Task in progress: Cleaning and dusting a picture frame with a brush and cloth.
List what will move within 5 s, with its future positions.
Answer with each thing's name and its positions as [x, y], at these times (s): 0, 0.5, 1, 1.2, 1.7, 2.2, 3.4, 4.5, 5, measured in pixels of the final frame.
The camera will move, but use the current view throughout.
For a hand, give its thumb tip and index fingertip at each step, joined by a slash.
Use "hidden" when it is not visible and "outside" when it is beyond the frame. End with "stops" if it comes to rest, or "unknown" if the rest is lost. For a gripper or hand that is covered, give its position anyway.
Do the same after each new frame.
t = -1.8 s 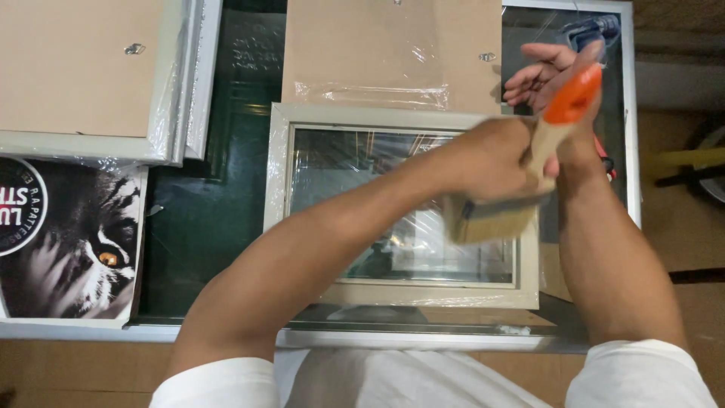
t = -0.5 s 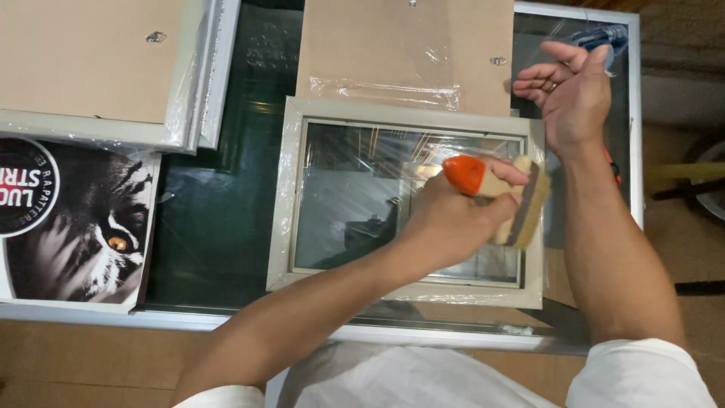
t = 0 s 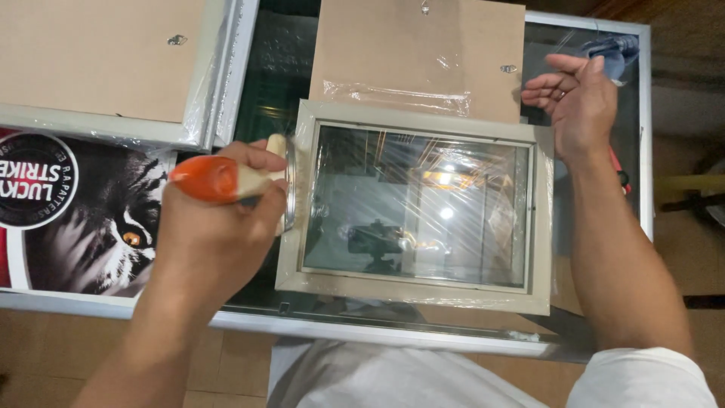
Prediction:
wide paintbrush with orange-tipped handle: [252, 181] [475, 229] [296, 244] [345, 168] [403, 216] [436, 245] [535, 255] [493, 244] [475, 244]
left hand: [274, 194]/[278, 178] [479, 242]/[489, 222] [313, 273]/[323, 255] [355, 187]/[364, 174] [414, 233]/[423, 227] [445, 272]/[456, 264] [531, 289]/[533, 279] [487, 273]/[495, 269] [469, 269]/[483, 266]
right hand: [603, 62]/[551, 59] [600, 62]/[551, 61] [592, 63]/[547, 64] [596, 63]/[548, 61] [593, 66]/[547, 62] [595, 65]/[547, 65] [597, 67]/[546, 67] [616, 64]/[550, 60] [619, 62]/[552, 60]

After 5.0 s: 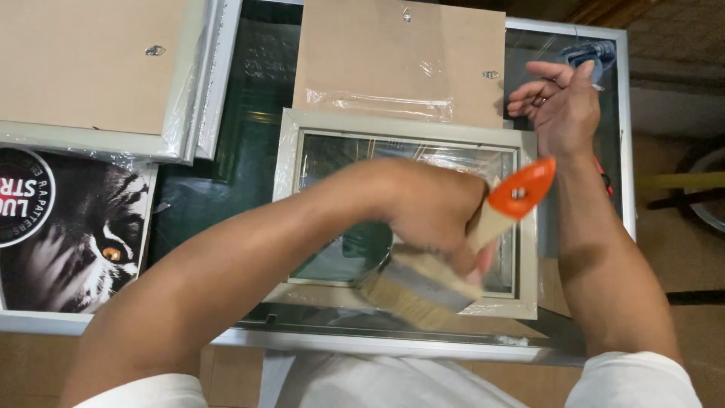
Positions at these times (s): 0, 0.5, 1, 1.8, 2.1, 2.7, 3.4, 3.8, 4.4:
wide paintbrush with orange-tipped handle: [462, 249] [428, 180] [377, 113] [353, 167] [387, 185] [404, 231] [455, 172] [481, 177] [594, 267]
cream picture frame with glass pane: [404, 213] [404, 213] [404, 213] [404, 213] [404, 213] [404, 213] [404, 213] [404, 213] [406, 230]
left hand: [457, 274]/[471, 271] [429, 209]/[441, 197] [393, 152]/[395, 131] [365, 179]/[357, 176] [396, 205]/[397, 195] [421, 255]/[397, 251] [465, 189]/[456, 186] [498, 201]/[491, 192] [311, 115]/[295, 107]
right hand: [595, 68]/[532, 66] [593, 67]/[532, 67] [591, 68]/[531, 68] [592, 69]/[531, 67] [591, 68]/[531, 69] [591, 70]/[531, 69] [585, 73]/[529, 71] [569, 81]/[515, 74] [604, 276]/[611, 251]

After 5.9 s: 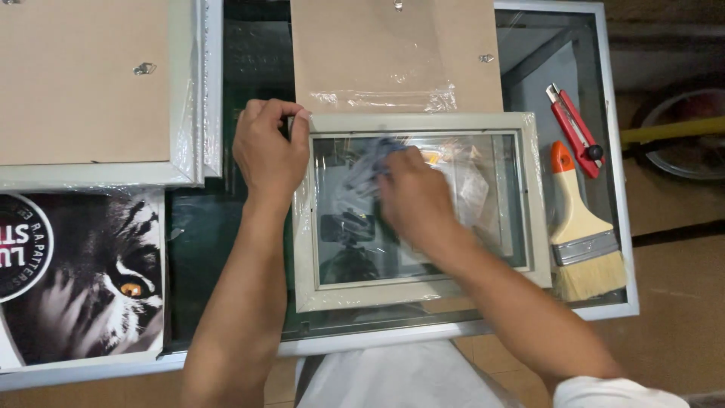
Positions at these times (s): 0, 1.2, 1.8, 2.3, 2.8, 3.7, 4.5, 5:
small blue cloth: [374, 165] [464, 160] [489, 152] [304, 175] [463, 237] [327, 206] [373, 162] [492, 202]
right hand: [384, 182]/[388, 170] [478, 172]/[483, 154] [502, 168]/[502, 152] [331, 183]/[319, 173] [488, 247]/[478, 238] [341, 224]/[331, 197] [387, 178]/[381, 150] [504, 214]/[504, 190]

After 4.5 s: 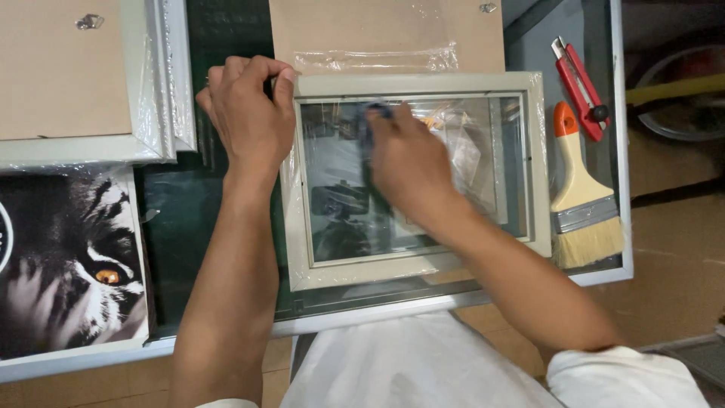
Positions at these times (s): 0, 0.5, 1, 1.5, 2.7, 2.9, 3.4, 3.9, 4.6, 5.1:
small blue cloth: [374, 127] [503, 168] [321, 222] [417, 193] [492, 124] [328, 127] [347, 196] [314, 135] [317, 118] [450, 113]
right hand: [382, 144]/[374, 112] [507, 183]/[506, 156] [339, 239]/[314, 212] [429, 219]/[418, 186] [488, 141]/[498, 118] [340, 149]/[330, 123] [373, 223]/[353, 194] [317, 171]/[313, 135] [326, 158]/[321, 123] [448, 144]/[448, 120]

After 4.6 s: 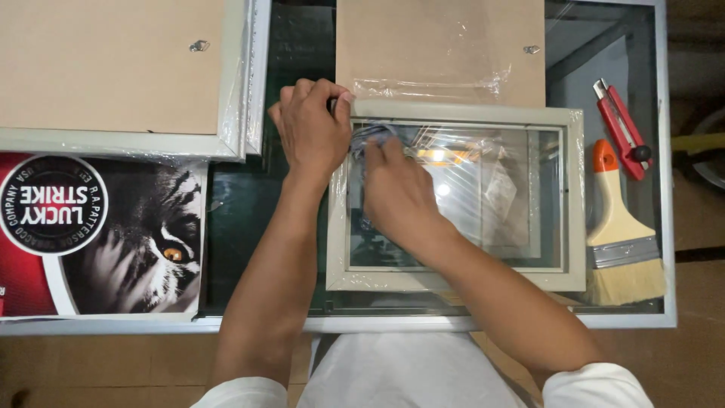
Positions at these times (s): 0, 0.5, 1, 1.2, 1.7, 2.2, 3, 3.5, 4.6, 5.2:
small blue cloth: [369, 141] [492, 144] [526, 150] [440, 144] [523, 155] [504, 174] [544, 206] [419, 201] [362, 196] [447, 227]
left hand: [349, 100]/[343, 100] [344, 96]/[341, 97] [345, 97]/[343, 98] [346, 98]/[343, 98] [345, 96]/[342, 98] [345, 97]/[343, 99] [342, 98]/[341, 99] [345, 96]/[345, 98] [343, 96]/[340, 95] [432, 226]/[446, 185]
right hand: [374, 176]/[372, 145] [487, 172]/[489, 150] [524, 173]/[530, 154] [437, 181]/[436, 145] [514, 177]/[523, 158] [510, 203]/[509, 176] [538, 235]/[545, 208] [429, 230]/[426, 202] [377, 222]/[363, 186] [463, 215]/[457, 211]

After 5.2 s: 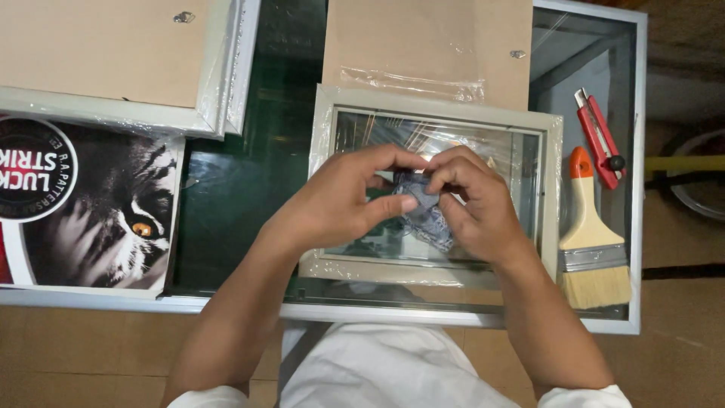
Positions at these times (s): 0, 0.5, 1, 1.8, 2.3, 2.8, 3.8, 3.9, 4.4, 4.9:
small blue cloth: [424, 211] [349, 132] [355, 138] [428, 158] [422, 156] [483, 180] [413, 197] [367, 203] [541, 236] [372, 234]
left hand: [407, 207]/[423, 167] [335, 135]/[336, 117] [344, 139]/[353, 115] [488, 161]/[503, 156] [405, 156]/[414, 149] [459, 177]/[476, 167] [390, 206]/[393, 195] [340, 200]/[345, 189] [520, 227]/[517, 220] [350, 228]/[362, 217]
right hand: [442, 202]/[435, 196] [541, 130]/[558, 108] [546, 135]/[563, 119] [569, 134]/[562, 123] [566, 136]/[562, 123] [566, 130]/[557, 130] [564, 137]/[562, 126] [561, 138]/[559, 128] [560, 134]/[561, 122] [557, 131]/[558, 121]

